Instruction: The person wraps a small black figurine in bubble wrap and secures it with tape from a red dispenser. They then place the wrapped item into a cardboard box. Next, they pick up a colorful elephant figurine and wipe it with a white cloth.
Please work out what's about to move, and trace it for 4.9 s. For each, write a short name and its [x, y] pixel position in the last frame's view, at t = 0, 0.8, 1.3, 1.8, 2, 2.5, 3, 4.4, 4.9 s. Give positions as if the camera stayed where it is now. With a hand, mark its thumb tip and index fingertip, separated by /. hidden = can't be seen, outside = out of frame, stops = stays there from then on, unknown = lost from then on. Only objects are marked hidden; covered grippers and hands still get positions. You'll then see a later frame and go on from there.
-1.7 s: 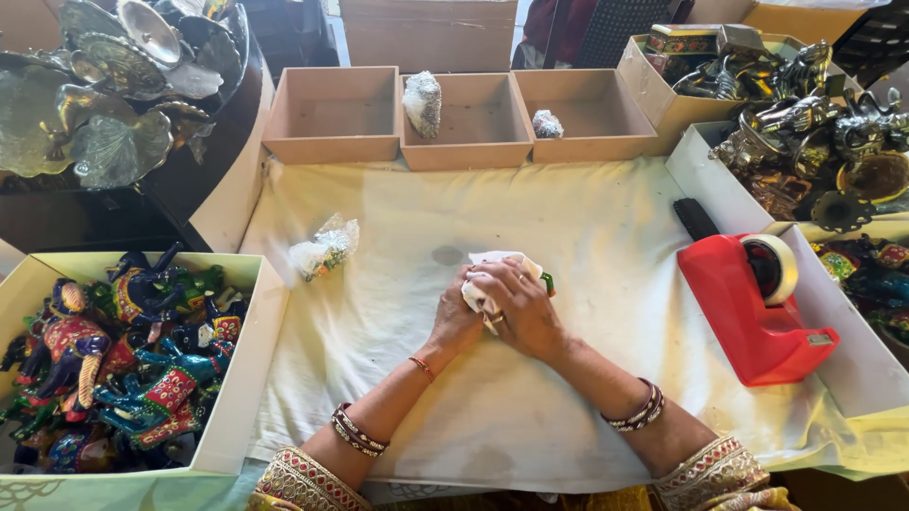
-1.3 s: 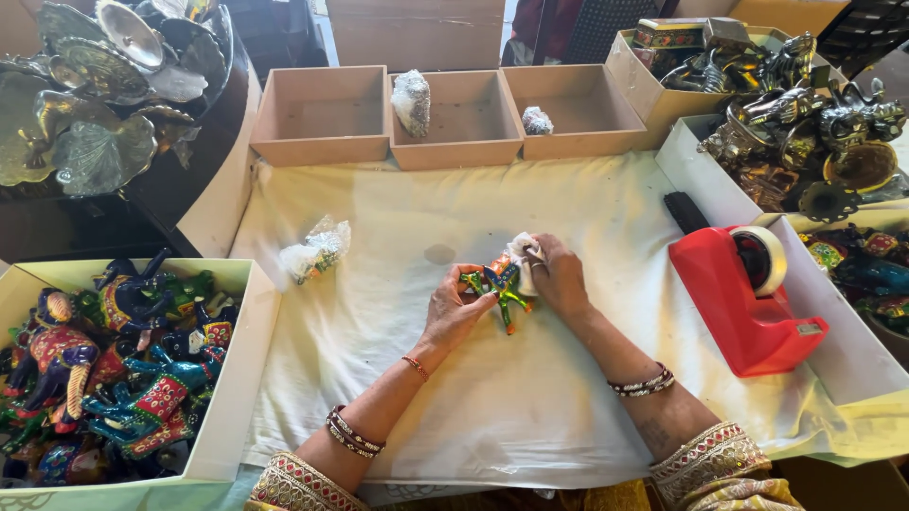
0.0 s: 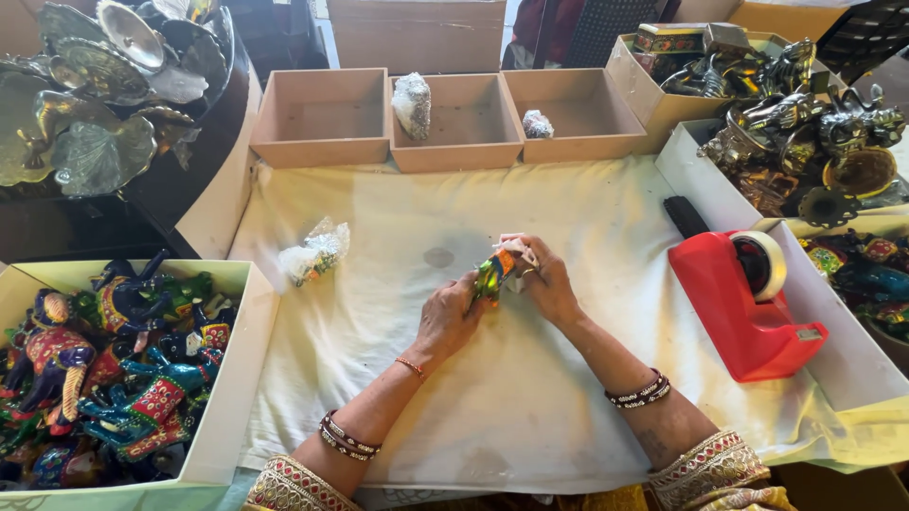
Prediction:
green and orange camel figurine: [493, 273] [483, 310] [496, 293] [465, 264] [462, 260] [455, 257] [475, 297] [486, 304] [500, 295]
white wiping cloth: [517, 257] [531, 265] [519, 257] [503, 251] [507, 257] [486, 257] [494, 261] [496, 267] [519, 248]
left hand: [488, 299]/[477, 274] [480, 313]/[483, 279] [503, 327]/[490, 277] [454, 268]/[469, 259] [441, 260]/[469, 258] [436, 258]/[463, 258] [472, 281]/[485, 261] [503, 314]/[495, 290] [501, 316]/[499, 278]
right hand: [525, 270]/[506, 241] [491, 284]/[477, 267] [522, 268]/[517, 248] [514, 269]/[502, 245] [516, 268]/[506, 247] [509, 294]/[478, 271] [508, 285]/[495, 268] [506, 274]/[496, 266] [531, 251]/[520, 243]

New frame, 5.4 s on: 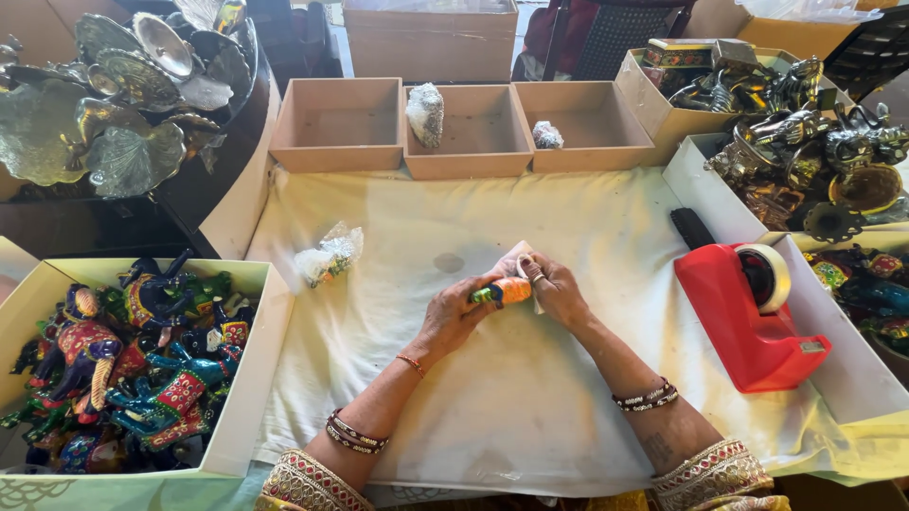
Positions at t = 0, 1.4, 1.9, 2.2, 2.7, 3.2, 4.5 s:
green and orange camel figurine: [503, 292] [478, 285] [498, 276] [502, 268] [490, 271] [492, 283] [473, 278]
white wiping cloth: [518, 264] [495, 264] [511, 249] [522, 262] [542, 264] [518, 252] [501, 259]
left hand: [500, 305]/[497, 276] [489, 304]/[478, 265] [503, 315]/[483, 258] [490, 287]/[470, 246] [491, 289]/[477, 261] [500, 301]/[491, 264] [472, 275]/[467, 259]
right hand: [525, 260]/[515, 271] [506, 287]/[496, 260] [484, 301]/[504, 250] [514, 275]/[514, 256] [526, 265]/[536, 254] [521, 276]/[514, 251] [508, 297]/[490, 257]

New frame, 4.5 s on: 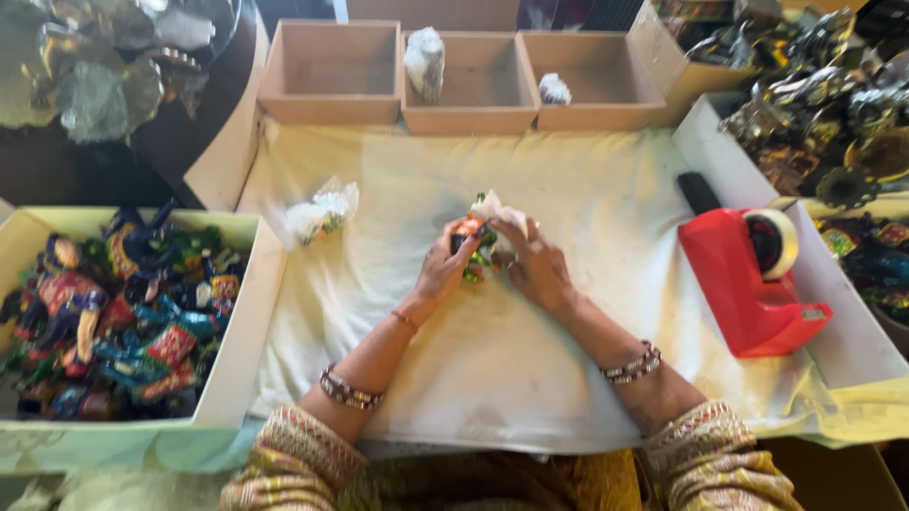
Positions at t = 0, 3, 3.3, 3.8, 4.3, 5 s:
left hand: [474, 236]/[468, 219] outside outside [557, 491]/[567, 494] outside [531, 287]/[536, 268]
right hand: [509, 259]/[493, 218] [519, 259]/[502, 233] stops

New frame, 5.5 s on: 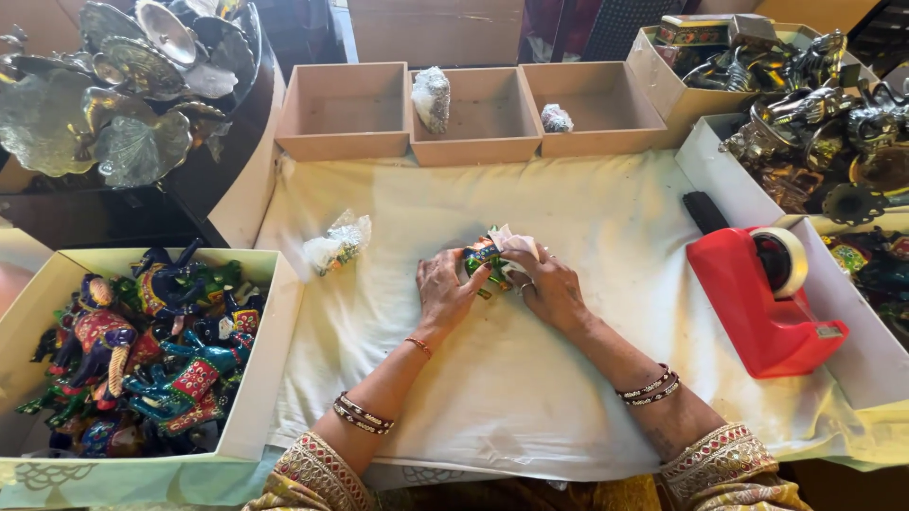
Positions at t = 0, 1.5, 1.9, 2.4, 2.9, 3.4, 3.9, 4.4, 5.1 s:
green and orange camel figurine: [484, 261] [503, 281] [528, 286] [487, 279] [495, 263] [496, 265] [487, 256] [517, 303] [510, 306]
white wiping cloth: [514, 248] [534, 230] [534, 251] [490, 253] [540, 237] [511, 243] [529, 258] [507, 269] [494, 274]
left hand: [488, 269]/[463, 253] [507, 298]/[500, 258] [527, 313]/[522, 266] [493, 278]/[488, 256] [494, 278]/[486, 248] [493, 279]/[492, 251] [480, 269]/[475, 246] [506, 319]/[514, 282] [514, 327]/[506, 293]
right hand: [519, 278]/[504, 252] [537, 252]/[536, 234] [551, 230]/[536, 241] [501, 297]/[486, 258] [545, 240]/[535, 234] [519, 263]/[528, 244] [531, 270]/[526, 258] [518, 278]/[510, 270] [521, 279]/[504, 265]

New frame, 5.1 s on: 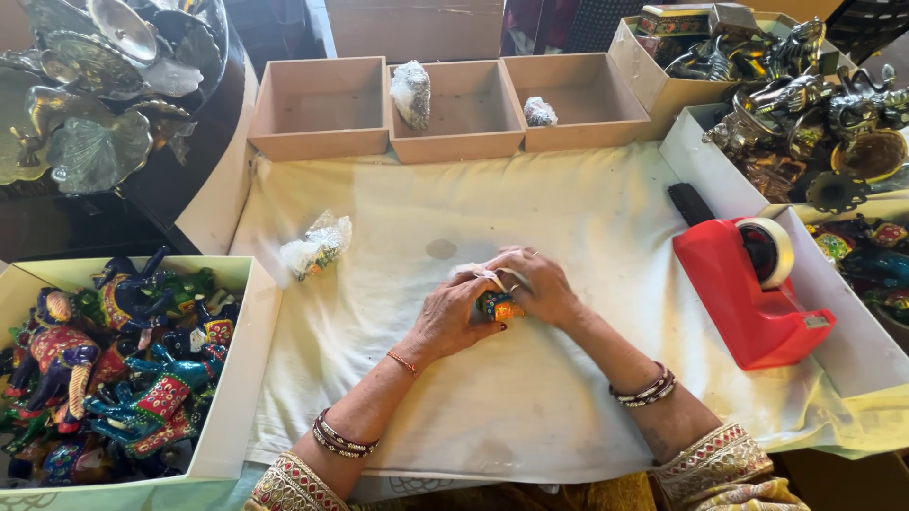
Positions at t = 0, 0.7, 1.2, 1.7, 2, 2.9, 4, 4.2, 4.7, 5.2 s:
green and orange camel figurine: [497, 307] [476, 256] [489, 250] [489, 261] [458, 265] [492, 272] [500, 287] [483, 272] [485, 276] [498, 270]
white wiping cloth: [480, 274] [514, 240] [506, 244] [526, 234] [469, 252] [509, 240] [504, 239] [498, 239] [496, 245] [509, 243]
left hand: [502, 327]/[493, 293] [476, 272]/[463, 250] [490, 300]/[476, 250] [480, 278]/[469, 259] [466, 276]/[464, 258] [485, 290]/[487, 256] [496, 298]/[501, 271] [485, 282]/[478, 272] [485, 287]/[477, 274] [485, 287]/[484, 262]
right hand: [507, 278]/[490, 265] [537, 249]/[529, 234] [497, 278]/[497, 235] [536, 246]/[534, 234] [502, 285]/[475, 261] [525, 245]/[518, 242] [524, 251]/[517, 226] [521, 262]/[510, 235] [513, 259]/[504, 243] [523, 240]/[509, 236]

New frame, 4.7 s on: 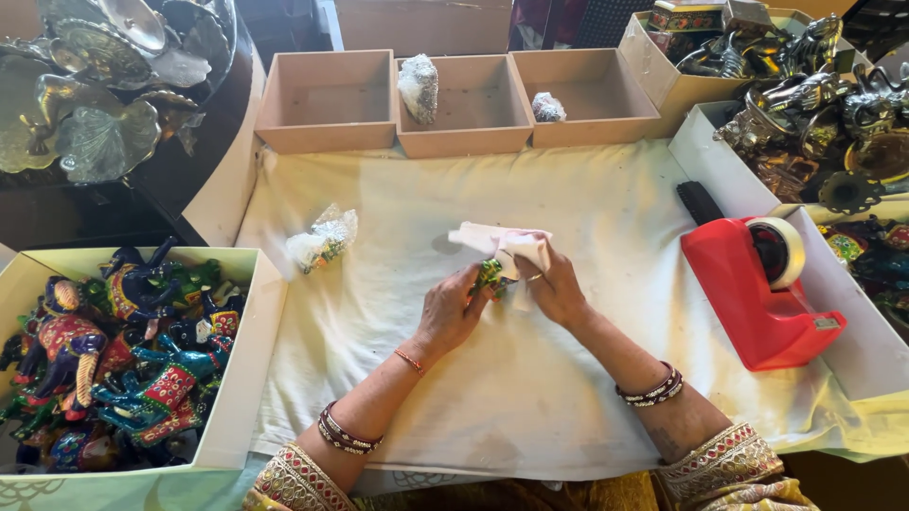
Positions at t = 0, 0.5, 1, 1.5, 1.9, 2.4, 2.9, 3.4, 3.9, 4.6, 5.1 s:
green and orange camel figurine: [491, 275] [504, 269] [462, 254] [469, 258] [471, 304] [482, 262] [494, 287] [510, 280] [498, 290] [495, 270] [484, 269]
white wiping cloth: [503, 244] [515, 242] [496, 262] [485, 301] [473, 260] [513, 244] [496, 264] [520, 252] [501, 260] [514, 261] [493, 243]
left hand: [491, 286]/[483, 273] [491, 286]/[491, 261] [454, 253]/[451, 257] [454, 253]/[452, 259] [473, 271]/[474, 273] [457, 258]/[459, 260] [497, 296]/[484, 281] [494, 304]/[500, 272] [499, 298]/[494, 273] [490, 290]/[489, 259] [477, 269]/[490, 277]
right hand: [520, 259]/[511, 242] [530, 240]/[516, 236] [522, 284]/[504, 257] [493, 317]/[485, 296] [505, 306]/[472, 261] [537, 270]/[518, 252] [511, 264]/[503, 253] [537, 243]/[524, 256] [513, 267]/[508, 260] [523, 254]/[521, 249] [521, 258]/[514, 230]

